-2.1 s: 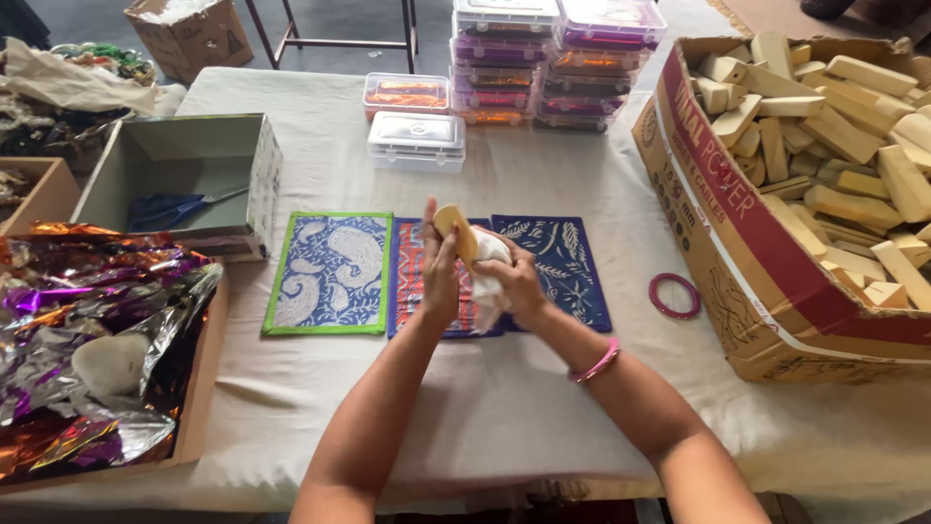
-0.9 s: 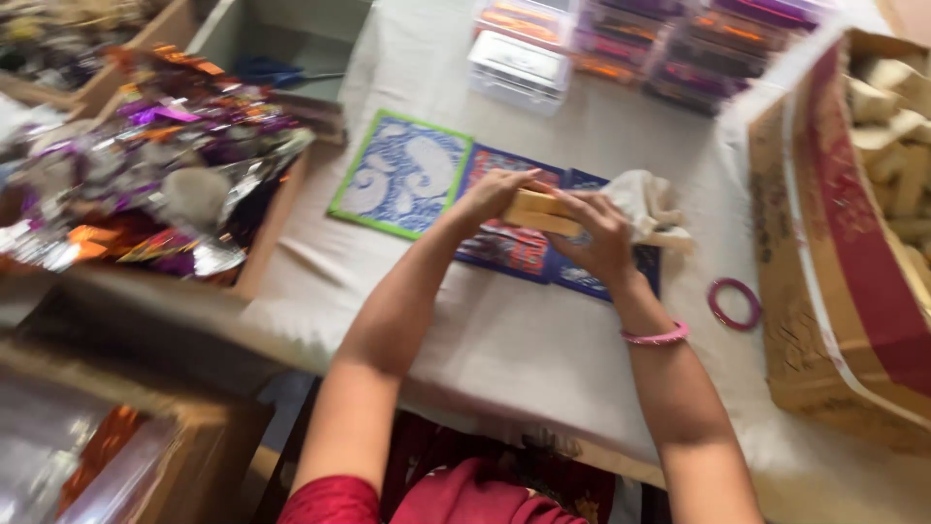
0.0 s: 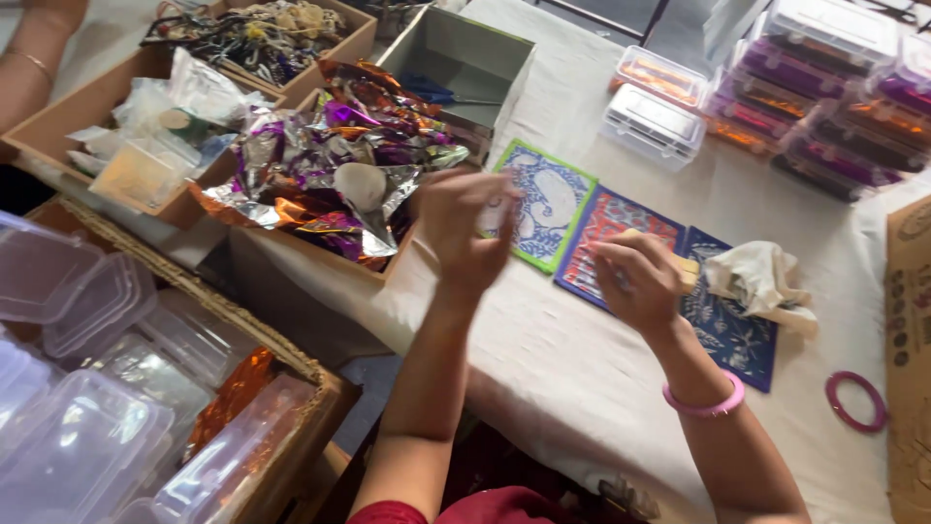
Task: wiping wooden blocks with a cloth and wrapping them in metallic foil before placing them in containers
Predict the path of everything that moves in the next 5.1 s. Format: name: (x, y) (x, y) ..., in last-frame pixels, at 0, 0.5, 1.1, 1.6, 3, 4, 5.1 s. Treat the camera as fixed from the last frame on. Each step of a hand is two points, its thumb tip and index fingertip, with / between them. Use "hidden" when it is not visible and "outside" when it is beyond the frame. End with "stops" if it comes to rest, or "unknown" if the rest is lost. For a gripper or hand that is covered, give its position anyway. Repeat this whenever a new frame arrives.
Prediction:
pale wooden block: (675, 278) (675, 278) (675, 278) (675, 278) (675, 278) (675, 278) (657, 264)
pale wooden block: (679, 265) (679, 265) (679, 265) (679, 265) (679, 265) (679, 265) (670, 249)
orange and silver foil sheet: hidden hidden (375, 151) (388, 138) (632, 207) (626, 245) (638, 246)
smooth white stone: (359, 185) (357, 186) (355, 188) (353, 175) (340, 188) stops
left hand: (515, 197)/(508, 187) (377, 183)/(376, 158) (353, 187)/(322, 155) (357, 186)/(316, 134) (618, 164)/(588, 139) (632, 220)/(626, 160) (629, 268)/(642, 245)
right hand: (596, 256)/(600, 246) (413, 171)/(391, 163) (399, 182)/(414, 164) (399, 176)/(409, 160) (660, 280)/(699, 226) (657, 226)/(655, 234) (708, 285)/(704, 267)

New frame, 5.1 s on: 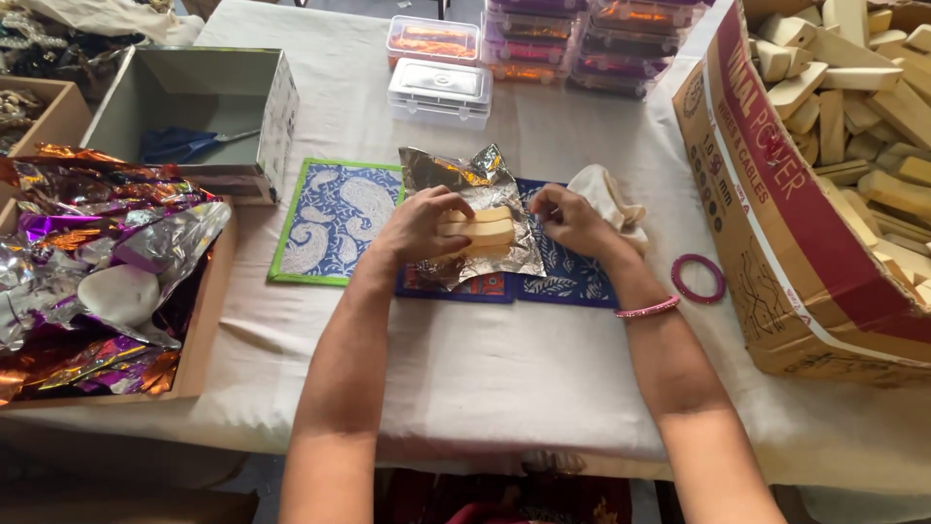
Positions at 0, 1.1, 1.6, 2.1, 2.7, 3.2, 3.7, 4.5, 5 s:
white wiping cloth: (608, 204) (608, 204) (608, 204) (608, 204) (608, 204) (608, 204) (608, 204) (629, 214) (614, 209)
pale wooden block: (480, 233) (486, 213) hidden hidden hidden hidden hidden hidden hidden
orange and silver foil sheet: (473, 215) (463, 194) (460, 193) (457, 199) (462, 217) (468, 211) (472, 203) (487, 225) (477, 219)
left hand: (466, 243)/(468, 218) (471, 253)/(456, 217) (460, 220)/(450, 215) (461, 221)/(453, 216) (460, 237)/(459, 229) (478, 269)/(482, 234) (483, 238)/(479, 209) (478, 257)/(474, 227) (480, 253)/(478, 205)
right hand: (544, 226)/(535, 211) (518, 202)/(517, 206) (514, 204)/(521, 194) (486, 241)/(477, 216) (498, 263)/(491, 239) (499, 256)/(493, 234) (503, 216)/(495, 214) (546, 184)/(551, 187) (495, 259)/(484, 229)

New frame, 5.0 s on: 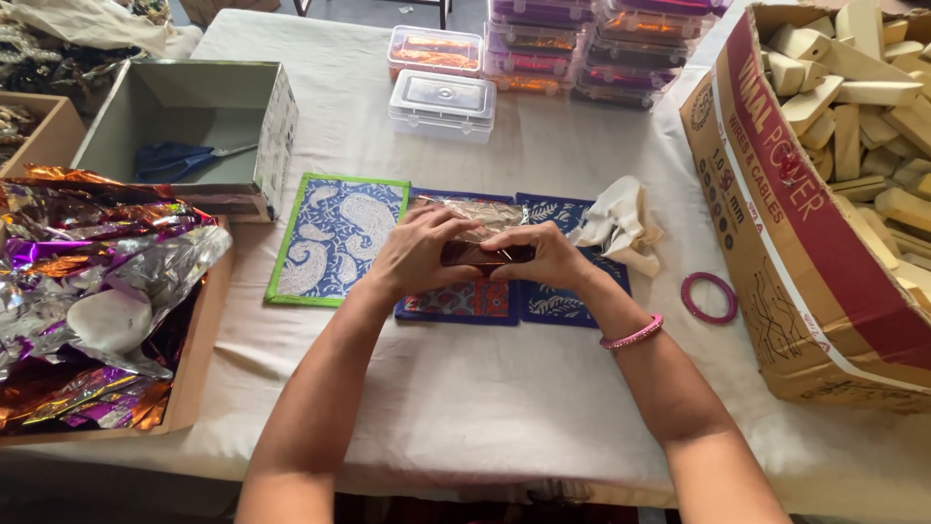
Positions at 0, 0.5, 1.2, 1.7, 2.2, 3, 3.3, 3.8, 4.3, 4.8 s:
orange and silver foil sheet: (477, 236) (477, 244) (481, 241) (483, 245) (478, 246) (464, 247) (466, 241) (467, 258) (467, 255) (464, 251)
left hand: (480, 272)/(478, 222) (468, 271)/(471, 227) (473, 262)/(463, 230) (471, 263)/(461, 233) (462, 237)/(461, 231) (440, 215)/(436, 190) (436, 218)/(438, 211) (459, 244)/(452, 234) stops
right hand: (496, 277)/(485, 246) (494, 249)/(486, 229) (505, 219)/(503, 230) (472, 226)/(490, 217) (472, 222)/(483, 221) (479, 233)/(469, 210) (481, 231)/(472, 205) (478, 239)/(465, 209) (485, 235)/(493, 225) (484, 269)/(474, 230)

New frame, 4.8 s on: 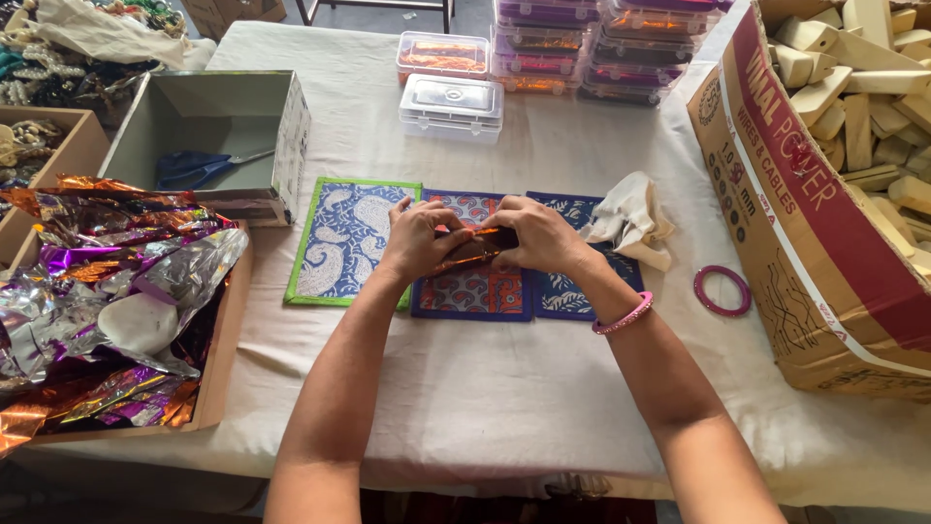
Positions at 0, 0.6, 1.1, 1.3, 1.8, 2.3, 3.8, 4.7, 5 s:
orange and silver foil sheet: (476, 247) (483, 199) (486, 206) (482, 205) (495, 179) (455, 146) (457, 153) (463, 146) hidden
clear plastic lidded container: (451, 108) (451, 108) (458, 98) (458, 96) (469, 145) (469, 144) (472, 154) (466, 157) (466, 159)
left hand: (469, 234)/(460, 237) (411, 147)/(404, 135) (430, 117)/(404, 95) (442, 124)/(403, 72) (443, 172)/(410, 107) (440, 164)/(418, 114) (453, 168)/(441, 153) (443, 178)/(433, 154) (442, 184)/(433, 156)
right hand: (496, 265)/(485, 226) (512, 219)/(512, 181) (515, 223)/(509, 184) (515, 224)/(510, 185) (517, 201)/(524, 163) (479, 166)/(480, 130) (486, 161)/(475, 154) (481, 190)/(493, 164) (499, 182)/(499, 165)

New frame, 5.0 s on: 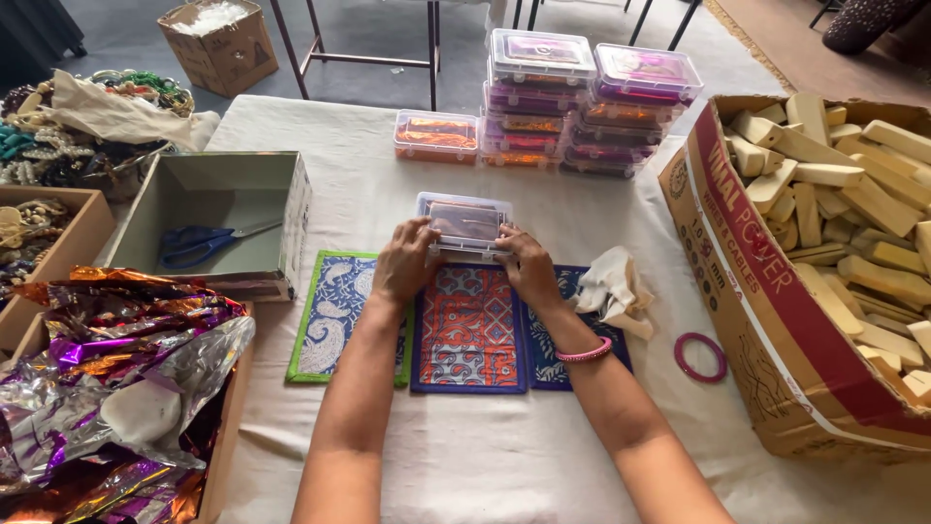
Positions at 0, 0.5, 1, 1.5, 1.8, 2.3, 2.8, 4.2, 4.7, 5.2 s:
white wiping cloth: (615, 291) (615, 291) (615, 291) (615, 291) (615, 291) (615, 291) (615, 291) (615, 291) (554, 267) (500, 323)
clear plastic lidded container: (464, 227) (463, 224) (419, 157) (428, 113) (429, 111) stops
pale wooden block: hidden hidden hidden hidden hidden hidden hidden (533, 289) (475, 267) (466, 264)
pale wooden block: hidden hidden hidden hidden hidden hidden hidden (575, 310) (557, 249) (557, 249)
left hand: (445, 259)/(436, 233) (451, 242)/(446, 227) (403, 215)/(366, 187) (413, 211)/(402, 197) (422, 211)/(411, 200) (401, 215)/(394, 209) (430, 218)/(419, 219) (521, 257)/(545, 245) (469, 248)/(470, 226) (425, 240)/(468, 226)
right hand: (499, 257)/(499, 242) (487, 255)/(477, 230) (451, 192)/(442, 172) (444, 141)/(440, 129) (451, 149)/(443, 124) (786, 111)/(818, 97) (815, 263)/(816, 256) (537, 264)/(546, 252) (553, 279)/(555, 259) (492, 361)/(483, 355)

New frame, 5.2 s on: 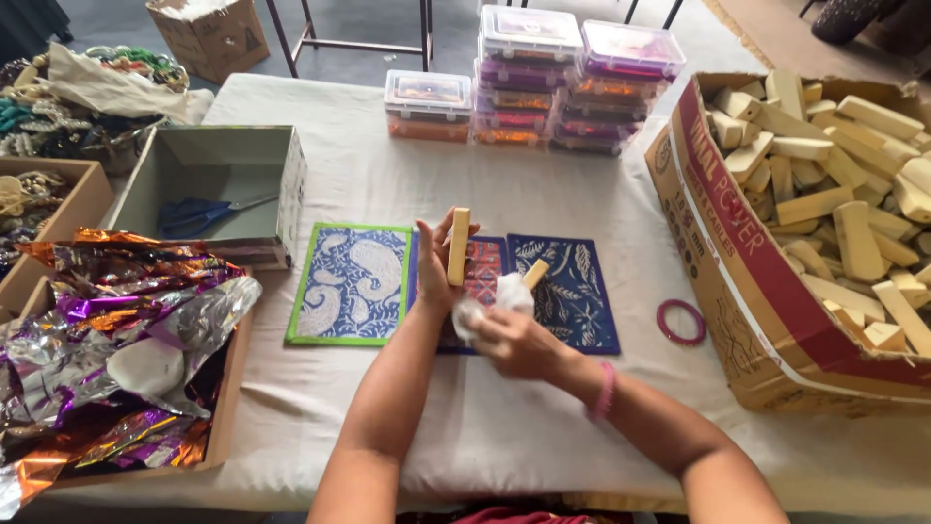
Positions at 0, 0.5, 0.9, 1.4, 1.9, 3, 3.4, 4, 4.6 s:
white wiping cloth: (495, 306) (476, 214) (471, 268) (516, 234) (497, 264) (481, 281) (512, 262) (506, 238) (512, 249)
pale wooden block: (458, 246) (466, 256) (478, 237) (482, 249) stops
left hand: (416, 220)/(460, 206) (453, 230)/(471, 220) (430, 219)/(483, 222) (472, 223)/(497, 231) (479, 234)/(491, 214) (477, 234)/(490, 220) (481, 237)/(494, 224) (452, 226)/(496, 235) (480, 235)/(491, 219)
right hand: (486, 345)/(477, 340) (480, 244)/(475, 224) (469, 286)/(458, 274) (511, 230)/(519, 215) (482, 286)/(492, 254) (482, 301)/(480, 294) (499, 257)/(506, 239) (507, 254)/(496, 233) (510, 246)/(507, 230)

